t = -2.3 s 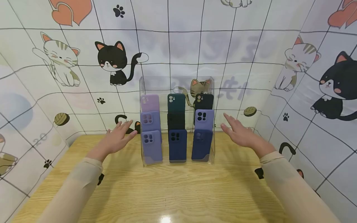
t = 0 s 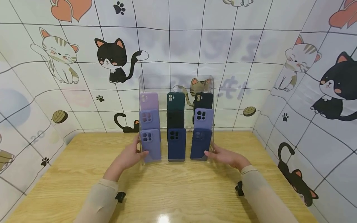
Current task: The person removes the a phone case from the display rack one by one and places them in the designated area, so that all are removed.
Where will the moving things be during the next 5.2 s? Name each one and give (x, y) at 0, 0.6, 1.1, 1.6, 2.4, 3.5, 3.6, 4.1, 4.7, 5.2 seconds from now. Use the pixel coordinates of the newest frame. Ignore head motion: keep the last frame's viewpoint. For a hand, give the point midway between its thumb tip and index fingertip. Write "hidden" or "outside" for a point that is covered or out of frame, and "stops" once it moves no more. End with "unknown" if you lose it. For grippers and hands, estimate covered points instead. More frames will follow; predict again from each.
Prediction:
lavender phone case: (151, 145) (151, 145) (153, 146) (156, 146) (156, 146) (154, 138) (152, 136) (163, 147) (183, 168) (196, 178)
left hand: (147, 140) (146, 136) (149, 137) (152, 139) (153, 138) (148, 133) (146, 130) (154, 138) (177, 155) (191, 164)

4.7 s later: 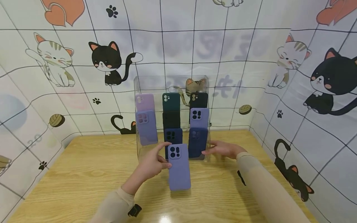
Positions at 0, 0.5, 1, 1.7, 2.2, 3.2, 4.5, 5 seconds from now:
lavender phone case: (179, 167) (192, 176) (204, 180) (211, 182) stops
navy blue phone case: (173, 138) (173, 138) (173, 138) (173, 138) (173, 138) (173, 138) (173, 138) (174, 146)
left hand: (173, 154) (187, 163) (199, 166) (204, 170) (205, 171) (205, 162) (171, 135) (171, 135)

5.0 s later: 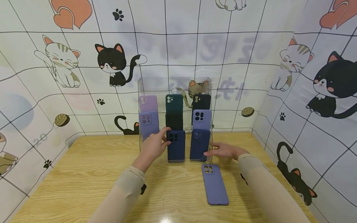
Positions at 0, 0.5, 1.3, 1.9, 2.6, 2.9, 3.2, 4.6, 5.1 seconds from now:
navy blue phone case: (176, 146) (176, 144) (177, 134) (188, 161) (194, 181) (195, 184) stops
left hand: (173, 136) (174, 134) (171, 124) (184, 146) (189, 164) (190, 168) (191, 170) (189, 168) (191, 164)

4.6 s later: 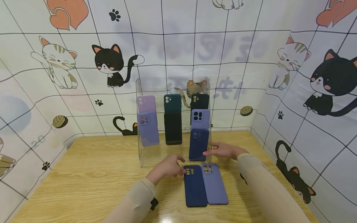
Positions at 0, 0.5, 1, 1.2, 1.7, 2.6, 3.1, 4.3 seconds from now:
navy blue phone case: (199, 144) (199, 144) (199, 144) (199, 144) (199, 144) (198, 145) (198, 145) (179, 139)
left hand: (188, 168) (190, 163) (195, 149) (196, 141) (197, 134) (194, 136) (196, 138) (172, 129)

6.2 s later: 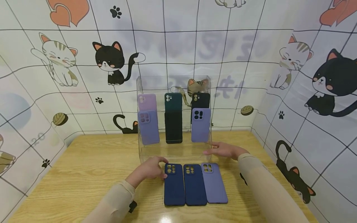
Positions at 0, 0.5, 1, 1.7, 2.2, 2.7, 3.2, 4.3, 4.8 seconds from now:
lavender phone case: (149, 128) (149, 128) (149, 128) (149, 128) (149, 128) (149, 128) (149, 128) (152, 129) (150, 120)
left hand: (170, 170) (170, 170) (170, 163) (154, 124) (146, 114) (145, 114) (145, 115) (147, 119) (143, 110)

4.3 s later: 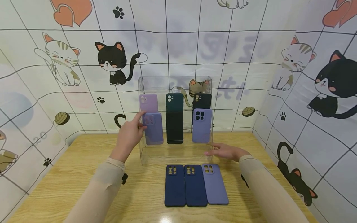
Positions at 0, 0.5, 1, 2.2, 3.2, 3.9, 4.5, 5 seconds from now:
lavender phone case: (153, 129) (152, 120) (150, 123) (153, 179) (155, 185) stops
left hand: (148, 119) (145, 110) (142, 112) (149, 163) (151, 172) (150, 170) (153, 148) (164, 127)

